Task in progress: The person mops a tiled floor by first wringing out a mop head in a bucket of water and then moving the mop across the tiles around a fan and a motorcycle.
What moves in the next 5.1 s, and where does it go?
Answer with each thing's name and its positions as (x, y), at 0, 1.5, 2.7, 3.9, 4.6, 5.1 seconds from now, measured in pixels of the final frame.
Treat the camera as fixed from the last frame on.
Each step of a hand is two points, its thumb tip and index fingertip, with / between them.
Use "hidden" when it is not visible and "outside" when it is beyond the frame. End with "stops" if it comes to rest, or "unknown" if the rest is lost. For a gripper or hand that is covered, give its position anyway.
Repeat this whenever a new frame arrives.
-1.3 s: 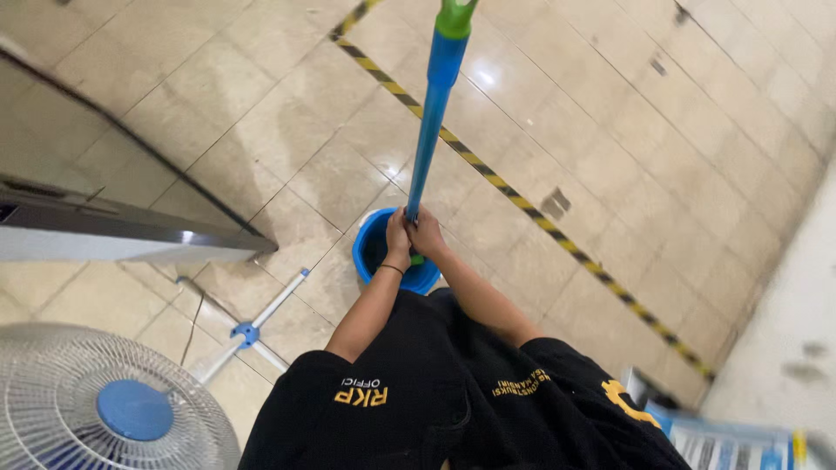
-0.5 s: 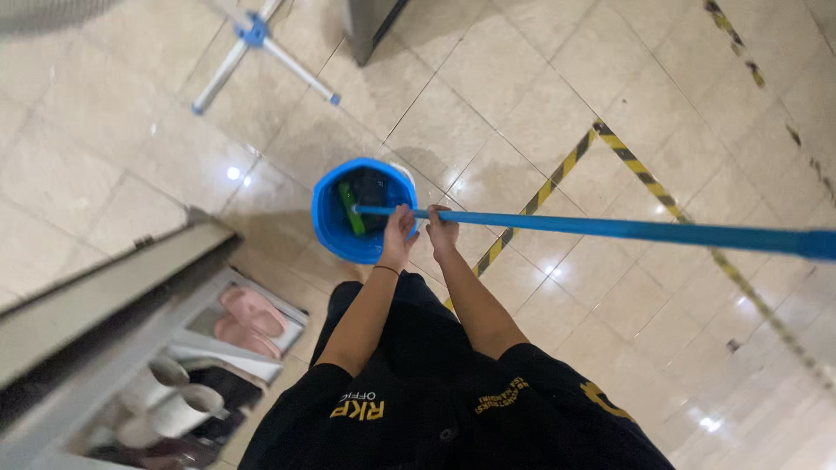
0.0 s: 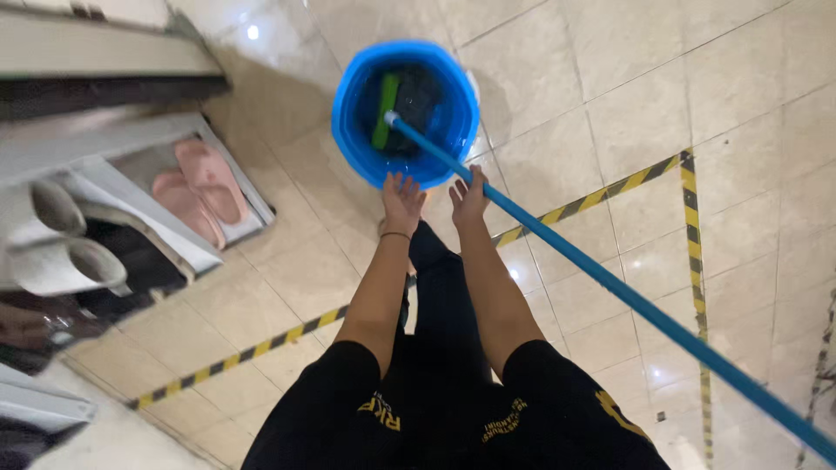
blue plastic bucket: (405, 115) (447, 219) (503, 359) (534, 441) outside outside
string mop with blue handle and green head: (562, 248) (507, 288) (548, 405) outside outside outside
left hand: (386, 174)/(399, 171) (431, 287)/(449, 266) (490, 405)/(501, 383) outside/(532, 453) outside outside
right hand: (476, 172)/(472, 170) (499, 270)/(490, 262) (545, 398)/(536, 387) outside/(563, 462) outside outside

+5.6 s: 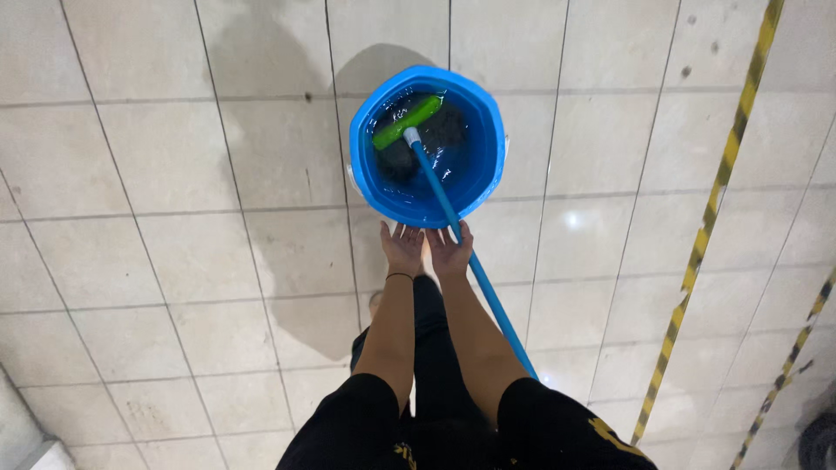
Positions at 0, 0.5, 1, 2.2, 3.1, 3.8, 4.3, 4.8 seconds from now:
blue plastic bucket: (427, 146) (418, 214) (411, 262) stops
string mop with blue handle and green head: (465, 245) (453, 314) (463, 355) outside (426, 294) (433, 368) (431, 379) (429, 405)
left hand: (380, 221)/(405, 216) (372, 283)/(395, 274) (382, 325)/(398, 311) (490, 364)/(494, 361) (421, 321)/(443, 325) (434, 359)/(440, 358) (376, 298)/(409, 292) (402, 314)/(431, 310)
right hand: (467, 226)/(458, 220) (452, 295)/(444, 285) (460, 335)/(453, 325) (522, 449)/(509, 439) (428, 298)/(432, 294) (423, 298)/(420, 313) (431, 357)/(417, 364) (443, 381)/(421, 385)

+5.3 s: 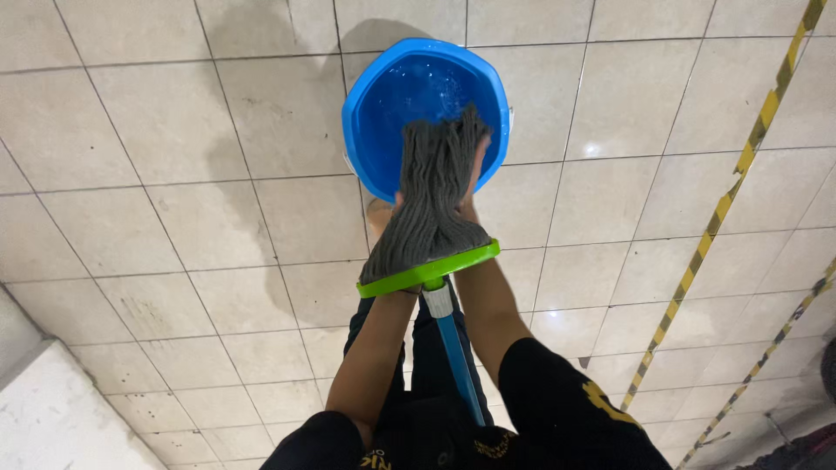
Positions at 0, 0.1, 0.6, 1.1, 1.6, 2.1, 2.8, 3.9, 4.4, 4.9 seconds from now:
string mop with blue handle and green head: (432, 277) (431, 284) (464, 283) (446, 280) (440, 304) (452, 297) (446, 273) (713, 354) outside outside
left hand: (417, 191)/(440, 175) (416, 200)/(437, 184) (458, 218)/(444, 180) (450, 211)/(457, 193) (431, 222)/(454, 217) (459, 224)/(425, 191) (433, 208)/(456, 211) (669, 159)/(643, 137) outside outside
right hand: (484, 145)/(451, 122) (484, 129)/(457, 118) (444, 134)/(457, 115) (440, 149)/(469, 94) (504, 152)/(470, 106) (454, 131)/(459, 122) (461, 118)/(460, 117) (685, 189)/(643, 207) outside/(794, 93) outside

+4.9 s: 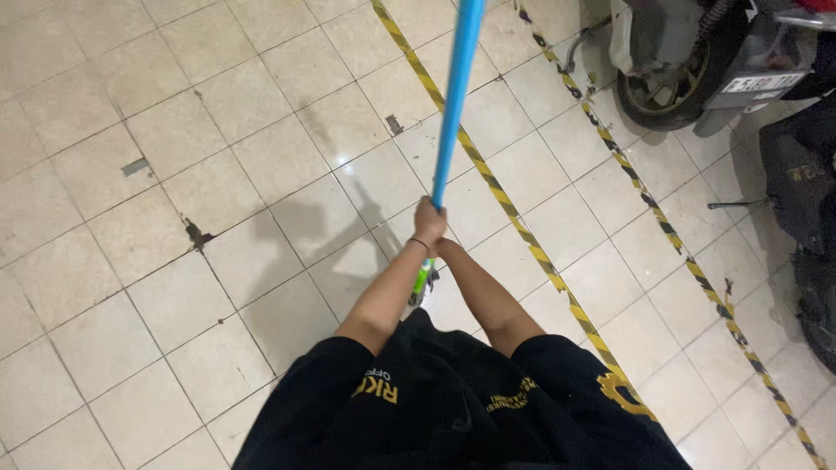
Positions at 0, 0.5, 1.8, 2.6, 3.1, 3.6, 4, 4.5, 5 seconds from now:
string mop with blue handle and green head: (443, 170) (403, 109) (448, 117) outside outside outside outside outside outside
left hand: (445, 204)/(436, 199) (408, 134)/(404, 128) (453, 133)/(455, 136) (420, 1)/(420, 2) outside outside outside outside outside
right hand: (421, 207)/(405, 222) (411, 116)/(400, 123) (465, 136)/(460, 139) (422, 1)/(418, 4) outside outside outside outside outside

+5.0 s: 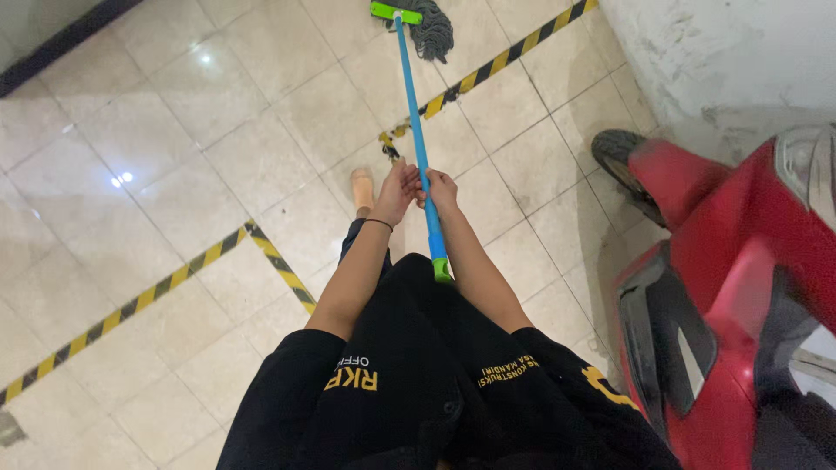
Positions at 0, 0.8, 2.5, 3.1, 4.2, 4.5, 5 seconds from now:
string mop with blue handle and green head: (419, 141) outside outside outside (474, 16) (490, 2) (467, 10)
left hand: (400, 159)/(418, 168) (435, 36)/(435, 37) (474, 62)/(461, 27) outside (459, 92)/(456, 104) (484, 36)/(481, 54) (463, 45)/(454, 63)
right hand: (429, 169)/(427, 173) (443, 34)/(436, 45) (479, 37)/(492, 33) outside (470, 84)/(473, 88) (494, 35)/(492, 42) (464, 57)/(464, 59)

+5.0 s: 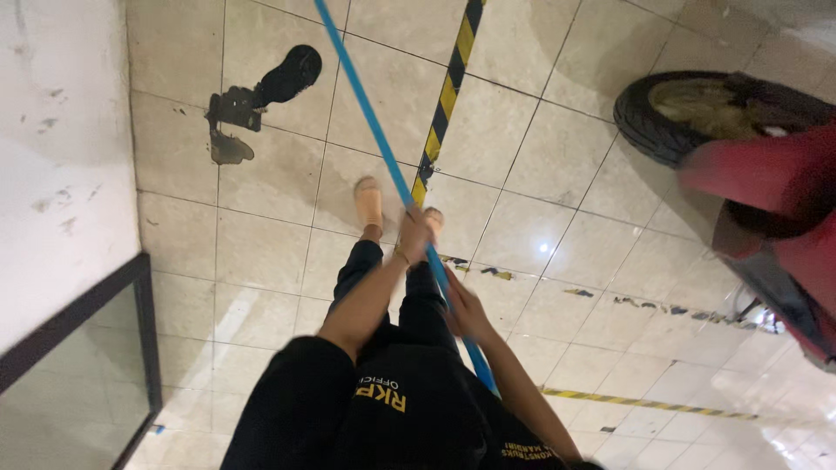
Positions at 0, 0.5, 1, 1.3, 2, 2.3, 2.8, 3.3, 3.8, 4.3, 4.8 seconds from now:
string mop with blue handle and green head: (397, 178) (413, 183) (428, 275) (428, 251) (437, 257) (435, 205) (388, 160) (537, 157) (524, 102) outside (692, 148)
left hand: (418, 201)/(423, 219) (422, 186)/(424, 209) (433, 351)/(432, 365) (436, 265)/(435, 286) (432, 320)/(429, 333) (435, 200)/(437, 214) (386, 158)/(394, 172) (528, 153)/(534, 141) (519, 106)/(508, 108) outside (657, 178)/(653, 171)
right hand: (447, 292)/(443, 270) (428, 285)/(429, 263) (429, 428)/(434, 406) (426, 363)/(428, 340) (430, 418)/(434, 394) (432, 305)/(438, 280) (398, 266)/(409, 229) (615, 301)/(617, 278) (660, 241)/(638, 251) (589, 68)/(574, 87) outside/(822, 405)

